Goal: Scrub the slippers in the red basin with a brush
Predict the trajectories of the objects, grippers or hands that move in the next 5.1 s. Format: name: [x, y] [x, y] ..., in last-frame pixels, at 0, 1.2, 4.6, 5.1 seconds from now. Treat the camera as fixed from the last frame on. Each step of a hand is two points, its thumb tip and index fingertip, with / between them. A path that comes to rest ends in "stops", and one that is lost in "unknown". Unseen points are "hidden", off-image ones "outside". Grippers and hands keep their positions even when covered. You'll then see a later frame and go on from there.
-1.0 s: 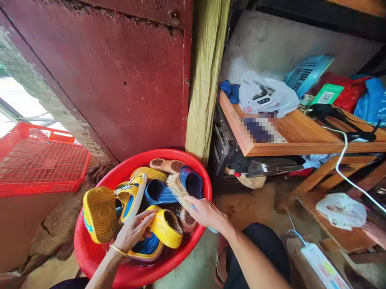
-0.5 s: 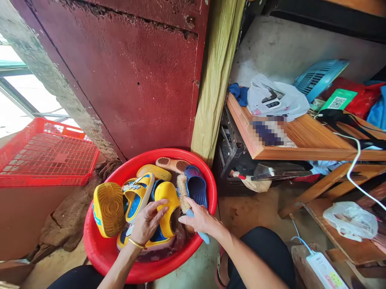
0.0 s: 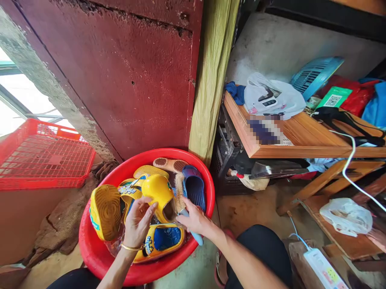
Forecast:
scrub brush with light blue handle: [184, 210] [184, 196] [180, 236] [179, 231]
plain yellow closed-toe slipper: [158, 195] [161, 212] [152, 199] [152, 199]
left hand: [154, 206]/[149, 202] [159, 201]/[170, 204] [147, 197]/[153, 193] unknown
right hand: [178, 220]/[180, 198] [190, 206]/[181, 194] [179, 237]/[170, 232] [172, 230]/[164, 230]

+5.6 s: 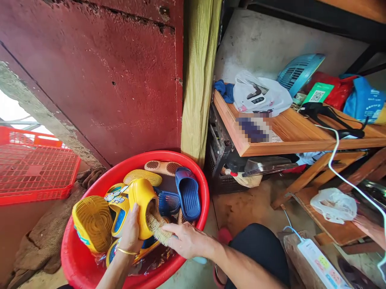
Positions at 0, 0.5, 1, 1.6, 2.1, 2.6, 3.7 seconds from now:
scrub brush with light blue handle: [172, 241] [174, 240] [182, 234] [184, 238] [187, 230] [189, 218] [189, 222]
plain yellow closed-toe slipper: [144, 206] [147, 208] [146, 205] [147, 207] [134, 205] [140, 205] [151, 209]
left hand: [145, 205]/[148, 201] [148, 206]/[148, 202] [144, 203]/[147, 198] [153, 208]/[154, 202] [137, 204]/[143, 199] [147, 209]/[140, 202] [155, 211]/[155, 205]
right hand: [169, 241]/[159, 234] [168, 245]/[158, 242] [181, 241]/[168, 229] [183, 247]/[170, 238] [189, 240]/[177, 229] [191, 227]/[182, 216] [191, 229]/[181, 218]

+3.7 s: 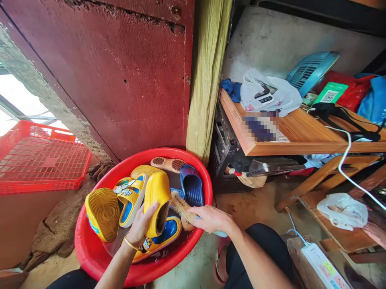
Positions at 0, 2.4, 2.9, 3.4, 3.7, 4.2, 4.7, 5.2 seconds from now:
scrub brush with light blue handle: [193, 217] [160, 240] [175, 209] [178, 210] [192, 191] [188, 191] [189, 193] [189, 193]
plain yellow closed-toe slipper: [157, 202] hidden [151, 204] [139, 200] [142, 200] [100, 199] [102, 208] [111, 206]
right hand: [194, 224]/[185, 213] [172, 246]/[156, 231] [183, 220]/[173, 206] [184, 218]/[175, 205] [194, 198]/[188, 186] [192, 200]/[185, 188] [195, 202]/[187, 191] [195, 203]/[186, 192]

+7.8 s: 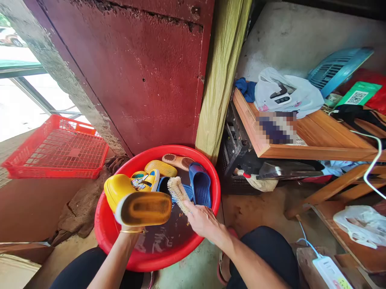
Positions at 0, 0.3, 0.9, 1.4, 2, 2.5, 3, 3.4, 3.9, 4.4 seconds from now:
scrub brush with light blue handle: [186, 205] [184, 207] [184, 206] [188, 206] [190, 201] [195, 201] [192, 202] [192, 202] [182, 200] [188, 196]
yellow and blue cartoon slipper: [146, 214] [168, 225] [167, 221] [170, 222] [168, 217] [173, 196] [175, 201] [172, 205] [163, 204] [165, 200]
right hand: [190, 214]/[183, 204] [190, 216]/[182, 204] [190, 216]/[182, 205] [192, 215]/[185, 206] [193, 210]/[186, 198] [186, 206]/[191, 188] [183, 204]/[188, 190] [186, 209]/[186, 193] [187, 206]/[179, 193] [195, 206]/[186, 193]

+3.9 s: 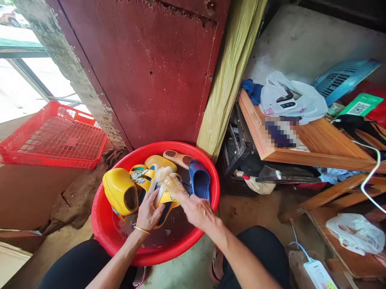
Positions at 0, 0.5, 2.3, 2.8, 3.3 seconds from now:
scrub brush with light blue handle: [182, 197] [189, 193] hidden [202, 218] [210, 214]
yellow and blue cartoon slipper: [163, 199] [165, 196] hidden [136, 178] [134, 178]
right hand: [187, 203]/[180, 190] [195, 203]/[186, 190] unknown

